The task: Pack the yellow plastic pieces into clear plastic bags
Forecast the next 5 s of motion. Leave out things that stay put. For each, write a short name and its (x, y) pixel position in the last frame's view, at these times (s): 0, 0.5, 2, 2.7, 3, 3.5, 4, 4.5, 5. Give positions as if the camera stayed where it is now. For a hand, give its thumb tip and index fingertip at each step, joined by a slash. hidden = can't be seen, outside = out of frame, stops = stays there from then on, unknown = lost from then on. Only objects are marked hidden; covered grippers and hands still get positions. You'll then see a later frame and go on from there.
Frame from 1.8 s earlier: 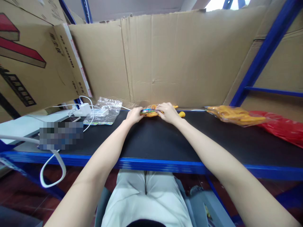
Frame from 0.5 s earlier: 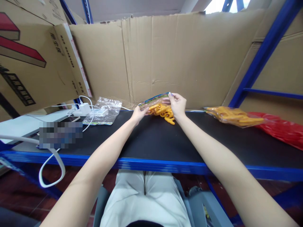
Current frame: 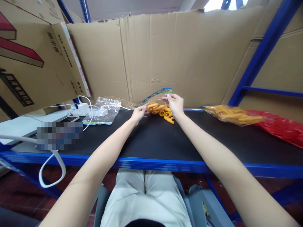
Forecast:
clear plastic bag with colorful header: (155, 100) (156, 97) (157, 105) (151, 104) (149, 101) (149, 106) (147, 111) (149, 108) (151, 105)
left hand: (148, 105)/(148, 104) (147, 103)/(149, 101) (144, 99)/(143, 105) (136, 96)/(135, 103) (132, 96)/(132, 103) (133, 99)/(133, 105) (130, 98)/(130, 103) (136, 98)/(136, 104) (138, 101)/(137, 108)
right hand: (167, 92)/(166, 96) (170, 88)/(166, 90) (165, 95)/(164, 101) (162, 90)/(161, 97) (160, 85)/(161, 95) (163, 90)/(165, 99) (157, 94)/(158, 98) (163, 92)/(162, 94) (168, 90)/(165, 92)

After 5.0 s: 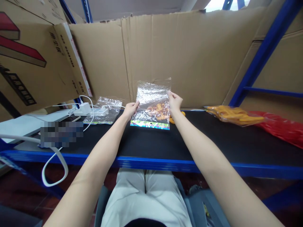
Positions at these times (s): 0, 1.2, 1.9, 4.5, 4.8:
clear plastic bag with colorful header: (152, 105) (160, 96) (168, 95) hidden (105, 110)
left hand: (139, 101)/(138, 108) (145, 109)/(145, 112) (154, 112)/(155, 115) unknown
right hand: (169, 90)/(166, 92) (173, 90)/(173, 95) (184, 93)/(183, 97) (173, 99)/(174, 101) (171, 100)/(173, 102)

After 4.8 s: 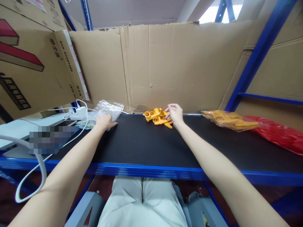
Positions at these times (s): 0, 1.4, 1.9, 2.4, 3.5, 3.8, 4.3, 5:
clear plastic bag with colorful header: (228, 119) (228, 119) (231, 120) (231, 119) (156, 106) (152, 112) (155, 114) (158, 110)
left hand: (118, 122)/(113, 121) (134, 118)/(132, 117) (140, 123)/(138, 124) (146, 123)/(145, 125) (147, 117)/(142, 112) (145, 115)/(132, 107) (150, 118)/(148, 110) (151, 105)/(152, 108)

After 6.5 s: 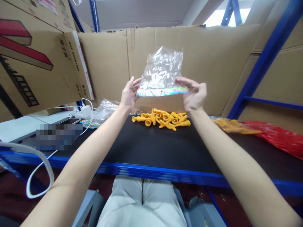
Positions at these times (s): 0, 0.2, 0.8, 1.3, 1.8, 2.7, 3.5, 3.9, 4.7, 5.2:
clear plastic bag with colorful header: (162, 74) (154, 95) (156, 112) (150, 108) (151, 111) (162, 103) (108, 112) (105, 114) stops
left hand: (133, 78)/(141, 80) (142, 101)/(143, 103) (144, 110)/(143, 116) (137, 108)/(136, 115) (140, 108)/(143, 108) (156, 124)/(157, 109) (105, 126)/(106, 123) (122, 129)/(122, 124) (139, 124)/(136, 119) (139, 125)/(137, 121)
right hand: (194, 77)/(176, 81) (174, 100)/(168, 103) (168, 109)/(168, 110) (177, 105)/(174, 110) (163, 112)/(163, 115) unknown

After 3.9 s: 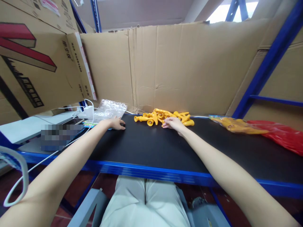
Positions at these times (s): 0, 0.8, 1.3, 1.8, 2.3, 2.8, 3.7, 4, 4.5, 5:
clear plastic bag with colorful header: (237, 125) (237, 125) (242, 127) (213, 114) (164, 105) (172, 108) (167, 103) (160, 96) (157, 74) (153, 108)
left hand: (124, 129)/(124, 124) (141, 124)/(138, 118) (142, 124)/(139, 121) (143, 116)/(144, 114) (161, 105)/(156, 97) (163, 102)/(163, 104) (154, 93)/(156, 93) (150, 87)/(150, 91) (133, 68)/(145, 73) (142, 108)/(141, 112)
right hand: (165, 121)/(164, 122) (215, 118)/(219, 115) (224, 122)/(224, 127) (216, 114)/(218, 112) (169, 105)/(169, 103) (177, 111)/(178, 109) (172, 88)/(173, 90) (167, 80)/(165, 78) (196, 64)/(175, 69) (164, 109)/(162, 112)

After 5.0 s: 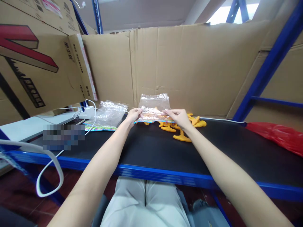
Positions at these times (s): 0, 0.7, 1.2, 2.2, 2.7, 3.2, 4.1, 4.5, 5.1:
clear plastic bag with colorful header: (154, 109) (162, 111) (170, 107) (110, 114) stops
yellow plastic T-shaped handle: (182, 136) (182, 136) (182, 136) (182, 136) (179, 131) (177, 132) (176, 131) (169, 121) (165, 114)
left hand: (143, 109)/(142, 113) (147, 107)/(146, 111) (165, 128)/(173, 115) (104, 126)/(111, 115) unknown
right hand: (165, 110)/(163, 113) (177, 107)/(173, 108) (185, 106)/(184, 104) (178, 115)/(177, 116) (182, 126)/(176, 122) (180, 127)/(176, 122) (181, 127)/(176, 124) (180, 119)/(175, 117) (173, 116)/(168, 111)

